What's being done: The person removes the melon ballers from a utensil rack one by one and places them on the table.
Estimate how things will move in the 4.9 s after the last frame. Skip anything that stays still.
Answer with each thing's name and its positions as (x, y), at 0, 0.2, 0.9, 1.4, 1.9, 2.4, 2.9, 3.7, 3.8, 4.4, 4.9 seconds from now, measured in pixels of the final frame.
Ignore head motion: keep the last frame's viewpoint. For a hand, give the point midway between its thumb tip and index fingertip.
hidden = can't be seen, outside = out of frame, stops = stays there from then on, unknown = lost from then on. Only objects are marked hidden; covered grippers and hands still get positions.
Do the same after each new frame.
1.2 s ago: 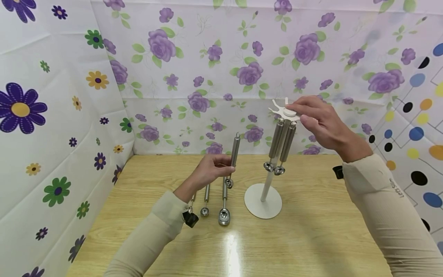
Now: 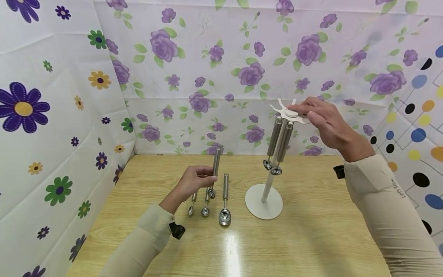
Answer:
steel melon baller: (215, 172) (212, 174) (207, 177) (205, 178) (203, 179) (197, 181) (190, 184) (182, 184) (182, 185) (180, 188) (181, 191)
left hand: (215, 174) (213, 176) (206, 179) (205, 180) (202, 180) (196, 182) (190, 185) (183, 185) (182, 185) (180, 187) (181, 190)

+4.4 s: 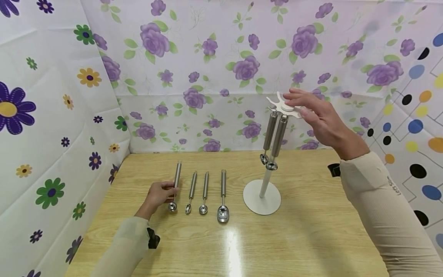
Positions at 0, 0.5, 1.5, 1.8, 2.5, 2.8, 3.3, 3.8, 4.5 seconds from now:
left hand: (176, 186) (178, 188) (181, 190) (180, 191) (187, 176) (192, 171) (204, 166) (214, 162) (230, 157)

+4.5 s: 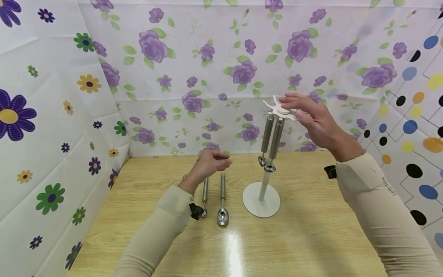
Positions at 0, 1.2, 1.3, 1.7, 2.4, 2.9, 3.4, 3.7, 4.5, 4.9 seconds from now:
steel melon baller: (266, 140) (266, 140) (266, 140) (266, 140) (257, 139) (237, 149) (224, 159) (215, 164) (198, 170) (192, 174)
left hand: (228, 159) (257, 147) (259, 147) (265, 146) (254, 145) (236, 154) (223, 162) (215, 167) (199, 171) (193, 175)

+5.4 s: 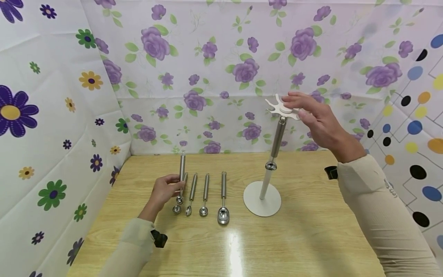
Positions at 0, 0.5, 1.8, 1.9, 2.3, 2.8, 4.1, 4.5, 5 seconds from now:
steel melon baller: (181, 179) (174, 181) (170, 190) (170, 190) (171, 192) stops
left hand: (182, 178) (175, 181) (170, 189) (171, 190) (171, 192) (171, 191) (181, 167) (196, 158) (214, 151)

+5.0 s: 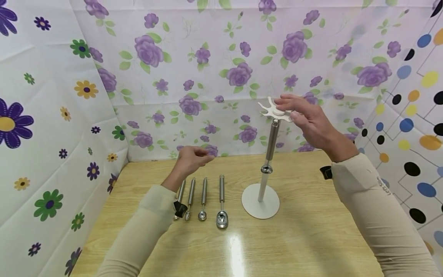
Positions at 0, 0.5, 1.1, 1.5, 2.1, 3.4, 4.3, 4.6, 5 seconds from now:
steel melon baller: (271, 146) (271, 146) (268, 145) (268, 147) (260, 145) (203, 173) (181, 182) (173, 183) (167, 186)
left hand: (210, 155) (234, 154) (263, 153) (267, 154) (260, 153) (205, 176) (182, 182) (175, 182) (168, 186)

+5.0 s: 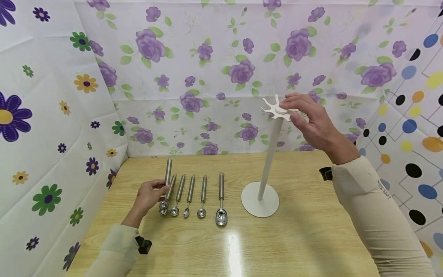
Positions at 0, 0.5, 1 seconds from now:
steel melon baller: (167, 183) (159, 186) (156, 189)
left hand: (168, 183) (160, 186) (156, 189)

